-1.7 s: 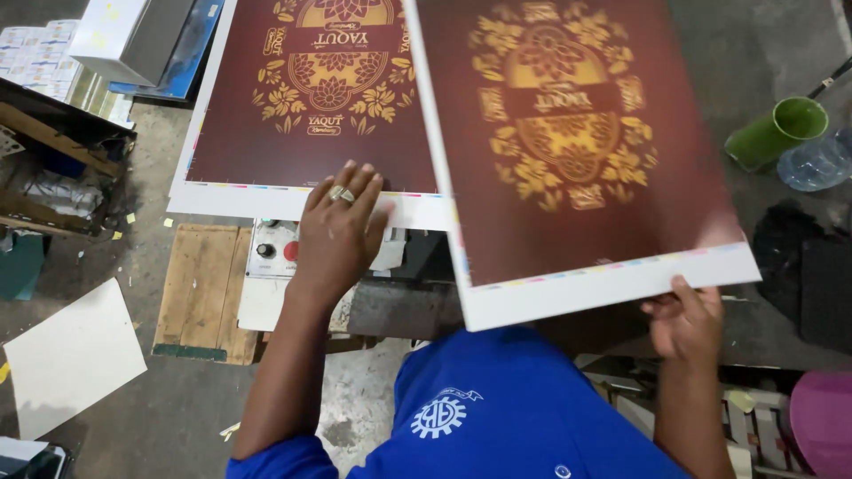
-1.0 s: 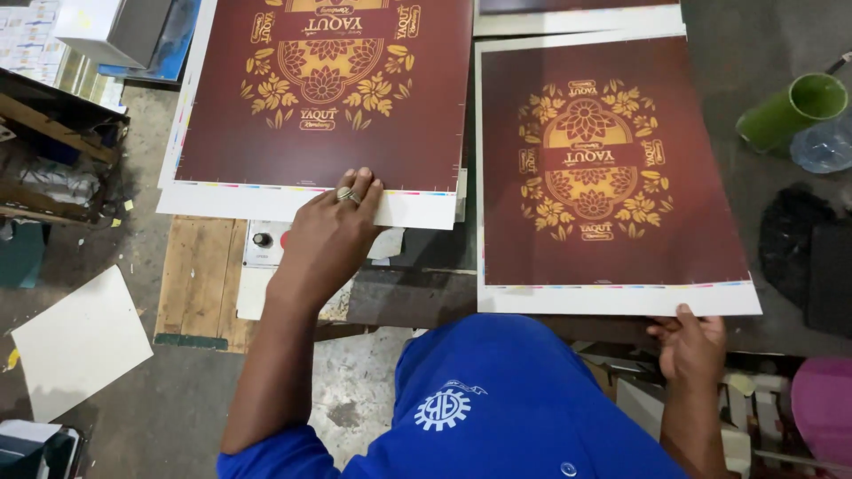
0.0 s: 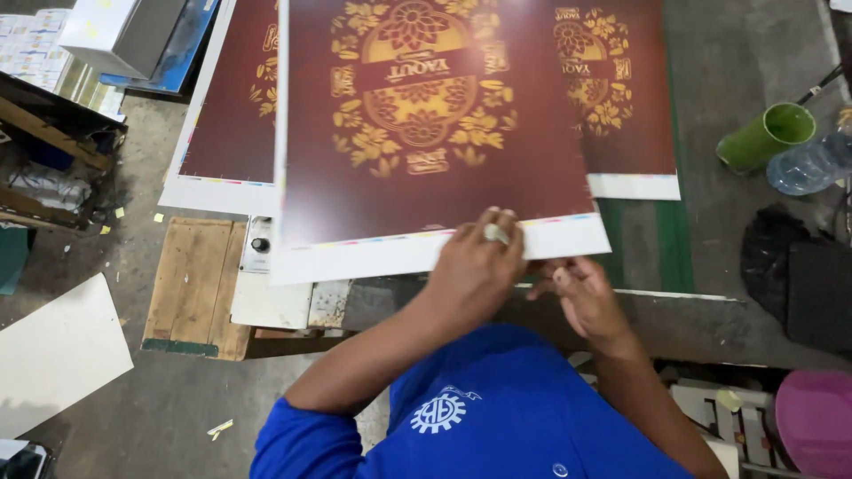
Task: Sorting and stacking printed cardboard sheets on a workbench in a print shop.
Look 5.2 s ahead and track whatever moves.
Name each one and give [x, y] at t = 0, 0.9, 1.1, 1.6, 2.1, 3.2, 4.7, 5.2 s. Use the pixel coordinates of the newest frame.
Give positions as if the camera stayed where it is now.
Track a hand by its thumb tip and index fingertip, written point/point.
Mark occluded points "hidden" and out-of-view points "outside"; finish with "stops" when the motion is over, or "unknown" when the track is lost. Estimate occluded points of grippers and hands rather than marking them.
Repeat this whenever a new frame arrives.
maroon and gold printed sheet: [421, 77] [613, 141] [604, 167] [572, 143] [572, 94] hidden hidden hidden
maroon and gold printed sheet: [240, 80] [335, 50] [342, 55] [341, 57] [371, 81] [603, 151] [633, 62] [633, 62]
maroon and gold printed sheet: hidden hidden hidden hidden [214, 108] [337, 62] [453, 91] [593, 141]
left hand: [512, 260]/[512, 224] [372, 199]/[368, 178] [374, 201]/[372, 194] [388, 226]/[387, 199] [443, 245]/[447, 221] [379, 210]/[381, 183] [551, 307]/[544, 261] [415, 259]/[391, 209]
right hand: [560, 264]/[545, 242] [696, 312]/[699, 311] [686, 318]/[690, 313] [644, 268]/[648, 256] [607, 265]/[607, 247] [701, 316]/[705, 302] [581, 260]/[572, 242] [680, 314]/[689, 309]

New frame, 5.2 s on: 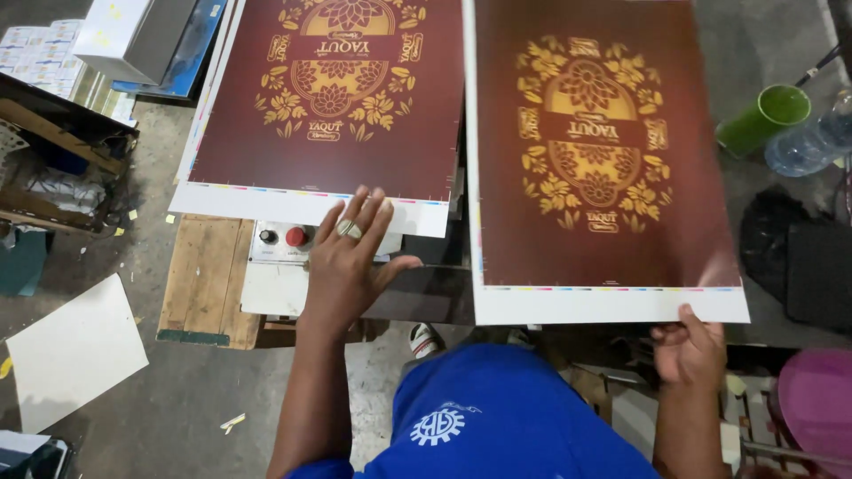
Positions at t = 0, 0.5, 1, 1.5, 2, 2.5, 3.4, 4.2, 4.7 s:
maroon and gold printed sheet: [591, 133] [592, 184] [580, 132] [560, 1] [560, 1] [560, 1] [560, 1] hidden hidden
maroon and gold printed sheet: [339, 56] [352, 60] [368, 77] [509, 136] [563, 108] [608, 154] [564, 122] [561, 51] hidden
maroon and gold printed sheet: hidden hidden hidden [330, 143] [330, 143] [347, 63] [278, 69] [338, 91] [572, 98]
left hand: [413, 253]/[388, 203] [388, 185]/[381, 177] [410, 217]/[412, 201] [578, 267]/[587, 252] [517, 255]/[515, 233] [370, 200]/[378, 176] [347, 187]/[349, 163] [509, 294]/[501, 243] [398, 241]/[367, 181]
right hand: [683, 306]/[692, 301] [673, 325]/[680, 312] [656, 243]/[657, 233] [631, 269]/[623, 246] [693, 255]/[693, 244] [705, 314]/[712, 301] [672, 236]/[673, 229] [554, 236]/[538, 240] [687, 271]/[696, 257]

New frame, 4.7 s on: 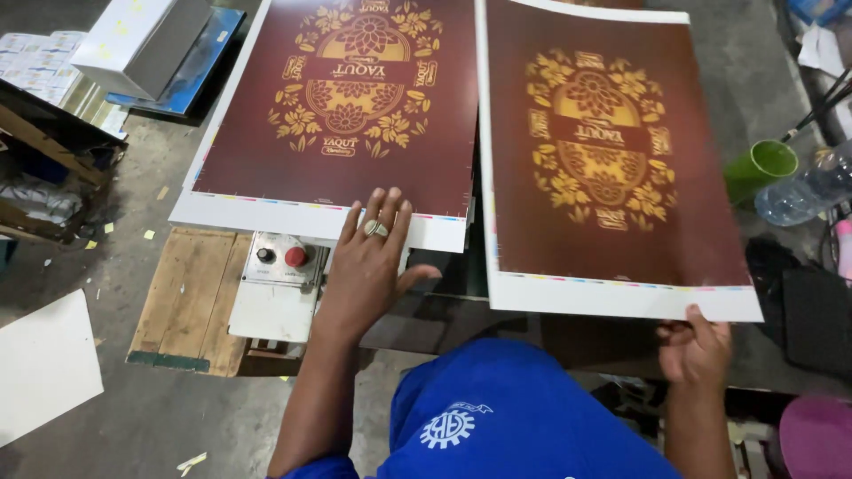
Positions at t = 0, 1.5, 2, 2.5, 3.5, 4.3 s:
maroon and gold printed sheet: [598, 138] [595, 113] [595, 113] hidden hidden hidden
maroon and gold printed sheet: [357, 80] [406, 86] [490, 107] [600, 161] [568, 144] hidden
maroon and gold printed sheet: hidden [249, 104] [249, 104] [356, 72] [346, 76] [507, 101]
left hand: [431, 263]/[406, 204] [489, 240]/[493, 217] [493, 269]/[482, 226] [394, 223]/[388, 189] [359, 197]/[360, 181] [504, 284]/[498, 236]
right hand: [691, 306]/[699, 293] [604, 275]/[597, 259] [632, 269]/[630, 248] [697, 327]/[703, 316] [664, 274]/[667, 266] [633, 264]/[629, 245]

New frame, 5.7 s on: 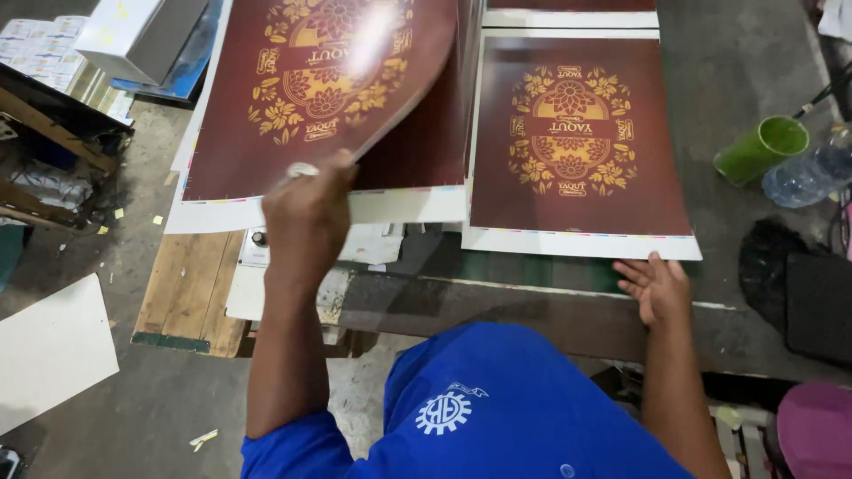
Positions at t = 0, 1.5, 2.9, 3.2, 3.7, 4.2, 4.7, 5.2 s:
maroon and gold printed sheet: [570, 133] [587, 16] hidden hidden hidden hidden hidden hidden
maroon and gold printed sheet: [330, 64] [607, 163] [574, 10] [574, 10] [574, 10] [574, 10] [574, 10] hidden
maroon and gold printed sheet: [419, 153] [350, 56] [466, 76] [548, 100] [605, 159] [584, 169] [572, 117] [570, 5]
maroon and gold printed sheet: hidden hidden [337, 38] [337, 38] [337, 38] [347, 35] [355, 51] [432, 70]
left hand: [353, 172]/[351, 161] [374, 170]/[371, 163] [544, 278]/[543, 240] [431, 182]/[424, 156] [415, 184]/[391, 144] [387, 142]/[381, 149] [406, 190]/[396, 187] [544, 273]/[522, 239]
right hand: [653, 253]/[645, 247] [698, 321]/[704, 313] [572, 246]/[560, 232] [652, 264]/[659, 251] [686, 313]/[691, 303] [653, 305]/[660, 296] [644, 231]/[641, 222] [555, 279]/[542, 262]

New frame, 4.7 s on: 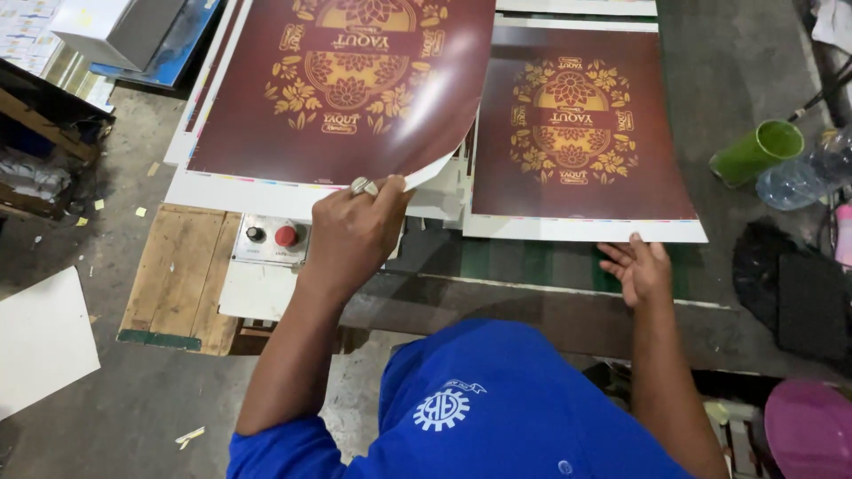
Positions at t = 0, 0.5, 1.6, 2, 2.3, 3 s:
maroon and gold printed sheet: [570, 122] [583, 13] [583, 13] [583, 13] [583, 13] hidden
maroon and gold printed sheet: [357, 51] [437, 72] [595, 169] [577, 161] [576, 119] [618, 50]
maroon and gold printed sheet: [436, 127] [436, 127] [436, 127] [346, 26] [348, 20] [439, 76]
left hand: [406, 193]/[396, 190] [543, 278]/[521, 244] [407, 182]/[389, 149] [400, 182]/[384, 155] [387, 156]/[381, 153] [540, 284]/[534, 246]
right hand: [634, 235]/[632, 227] [550, 282]/[536, 265] [688, 317]/[692, 308] [659, 293]/[663, 282] [656, 237]/[655, 230] [557, 272]/[542, 243]

